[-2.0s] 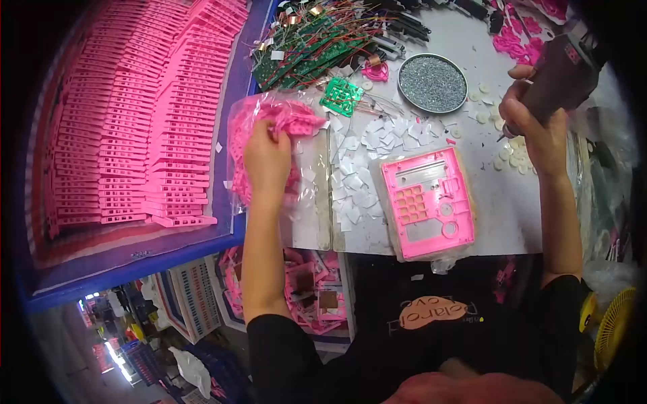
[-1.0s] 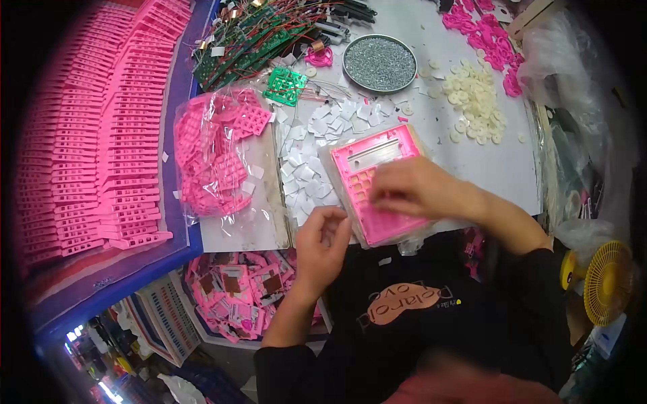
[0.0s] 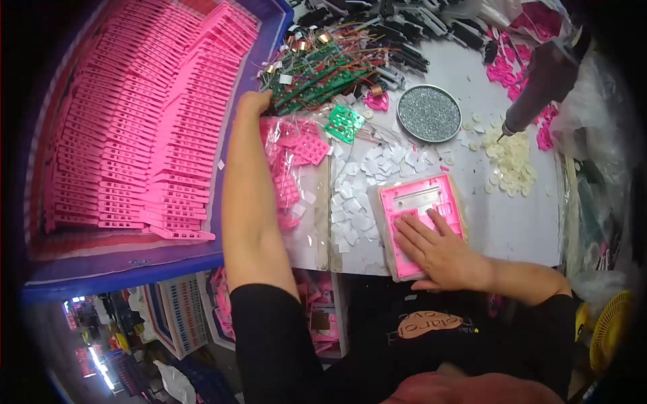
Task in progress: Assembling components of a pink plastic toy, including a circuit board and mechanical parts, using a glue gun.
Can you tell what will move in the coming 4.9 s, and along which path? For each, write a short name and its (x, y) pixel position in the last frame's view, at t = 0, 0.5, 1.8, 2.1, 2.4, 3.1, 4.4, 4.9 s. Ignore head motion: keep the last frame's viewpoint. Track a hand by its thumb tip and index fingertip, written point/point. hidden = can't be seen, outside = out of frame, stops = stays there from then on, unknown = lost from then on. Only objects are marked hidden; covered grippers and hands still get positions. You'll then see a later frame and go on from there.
green and brown circuit board with wires: (345, 123) (345, 123) (371, 148) (372, 197) (350, 217) (348, 229) (426, 276) (422, 234)
left hand: (272, 90)/(259, 99) (296, 83)/(279, 92) (352, 169)/(358, 165) (354, 209)/(338, 183) (354, 224)/(353, 207) (343, 235)/(348, 202) (414, 279)/(423, 273) (407, 303)/(407, 264)
right hand: (416, 285)/(400, 235) (423, 280)/(402, 236) (407, 147)/(387, 152) (383, 176)/(382, 179) (415, 188)/(411, 194) (407, 167)/(400, 162) (507, 297)/(511, 236) (429, 232)/(415, 214)

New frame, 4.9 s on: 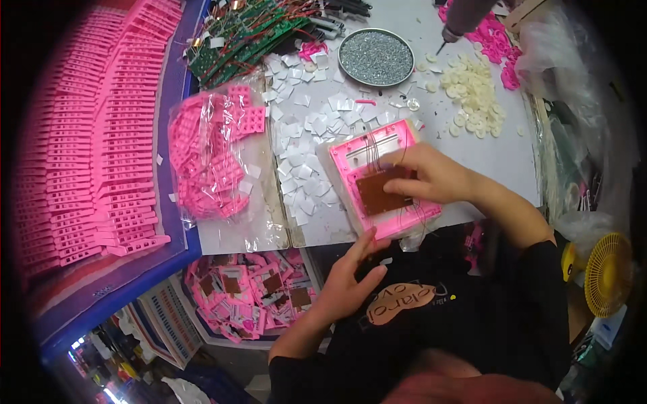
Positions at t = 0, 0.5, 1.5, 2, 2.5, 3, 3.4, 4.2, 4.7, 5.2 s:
dark grey electric screwdriver: (466, 14) (466, 14) (466, 14) (466, 14) (466, 14) (484, 54) (498, 99) (491, 147) (481, 133) (457, 145)
green and brown circuit board with wires: (384, 191) (374, 184) (367, 183) (368, 182) (367, 187) (374, 180) (374, 181) (371, 176) (375, 180) (367, 175)
left hand: (383, 270)/(374, 226) (346, 230)/(338, 219) (372, 116)/(363, 107) (372, 52)/(363, 56) (364, 165)/(358, 170) (377, 208)/(374, 204) (378, 207)/(374, 201) (380, 207)/(377, 202) (380, 205)/(371, 207) (380, 207)/(376, 201)
right hand: (392, 187)/(372, 170) (376, 179)/(363, 160) (393, 209)/(374, 177) (391, 211)/(374, 181) (389, 201)/(371, 175) (400, 88)/(386, 69) (416, 146)/(411, 121) (402, 196)/(398, 169) (390, 157)/(399, 137) (370, 180)/(377, 162)

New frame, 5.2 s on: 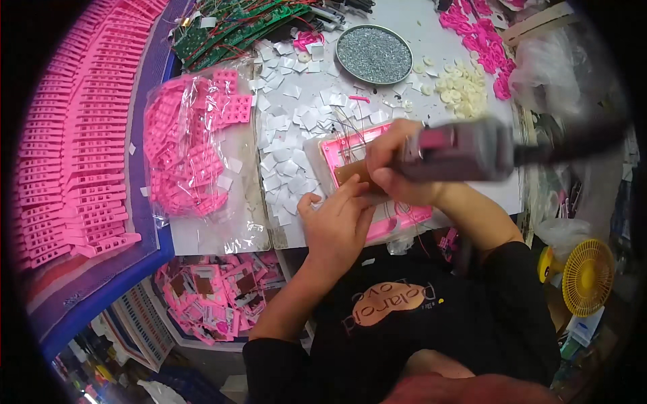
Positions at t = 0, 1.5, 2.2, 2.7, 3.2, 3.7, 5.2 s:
dark grey electric screwdriver: (457, 151) (457, 217) (488, 171) (423, 154) (492, 63) stops
green and brown circuit board with wires: (356, 176) (363, 182) (356, 187) (359, 188) (363, 188) (359, 182) (359, 181)
left hand: (368, 210)/(364, 203) (348, 172)/(336, 183) (354, 213)/(344, 202) (330, 220)/(325, 217) (391, 229)/(384, 219) (354, 208)/(352, 204) (368, 223)/(368, 216)
right hand: (368, 182)/(376, 164) (374, 230)/(379, 220) (386, 220)/(385, 194) (330, 196)/(333, 181) (391, 180)/(394, 106) (372, 207)/(372, 198) (375, 209)/(374, 200)

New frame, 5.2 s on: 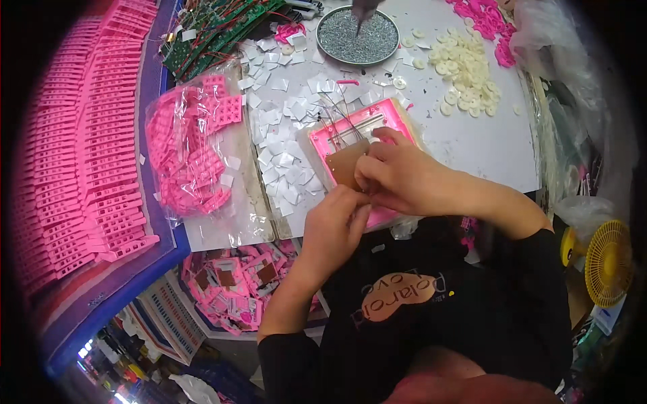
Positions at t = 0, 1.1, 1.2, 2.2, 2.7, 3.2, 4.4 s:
green and brown circuit board with wires: (349, 167) (351, 167) (351, 167) (357, 168) (354, 167) (357, 168) (362, 169)
left hand: (367, 208)/(366, 201) (361, 208)/(359, 203) (361, 207)/(360, 204) (366, 200)/(367, 197) (362, 200)/(361, 192) (304, 186)/(291, 182) (367, 202)/(368, 198)
right hand: (373, 194)/(368, 184) (381, 199)/(380, 183) (381, 198)/(380, 183) (385, 208)/(383, 199) (386, 213)/(377, 201) (393, 219)/(376, 207) (399, 202)/(399, 192)

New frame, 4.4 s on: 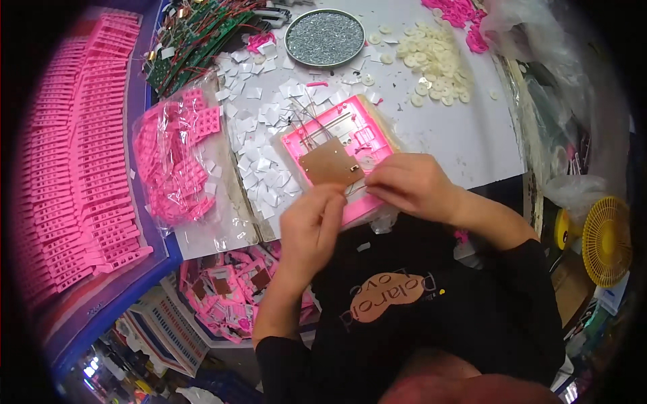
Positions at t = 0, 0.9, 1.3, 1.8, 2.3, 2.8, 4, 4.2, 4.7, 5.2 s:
left hand: (341, 199)/(343, 195) (376, 210)/(376, 190) (379, 210)/(378, 204) (379, 211)/(376, 207) (377, 218)/(397, 198) (377, 221)/(394, 196) (326, 142)/(325, 139) (327, 140)/(323, 140) (349, 161)/(346, 140) (336, 141)/(331, 137)
right hand: (374, 197)/(372, 186) (405, 201)/(398, 186) (409, 200)/(402, 193) (411, 206)/(404, 198) (409, 199)/(403, 191) (332, 134)/(338, 126) (347, 120)/(346, 114) (363, 156)/(362, 149) (367, 164)/(363, 156) (361, 151)/(361, 141)

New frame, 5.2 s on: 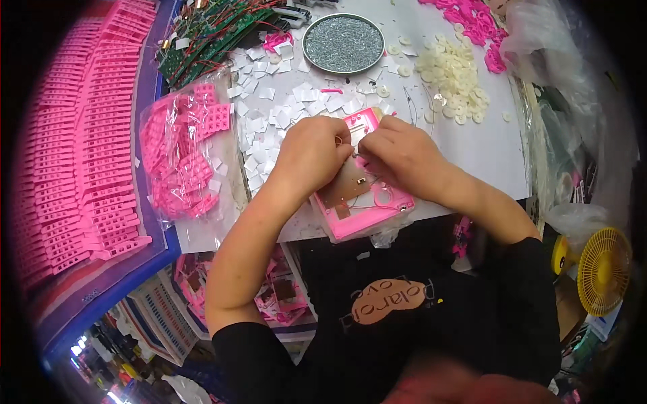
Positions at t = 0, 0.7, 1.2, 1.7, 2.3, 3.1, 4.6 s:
right hand: (370, 162)/(372, 153) (377, 167)/(370, 159) (378, 163)/(372, 153) (384, 160)/(373, 153) (374, 151)/(367, 142) (375, 153)/(373, 142) (384, 164)/(365, 155)

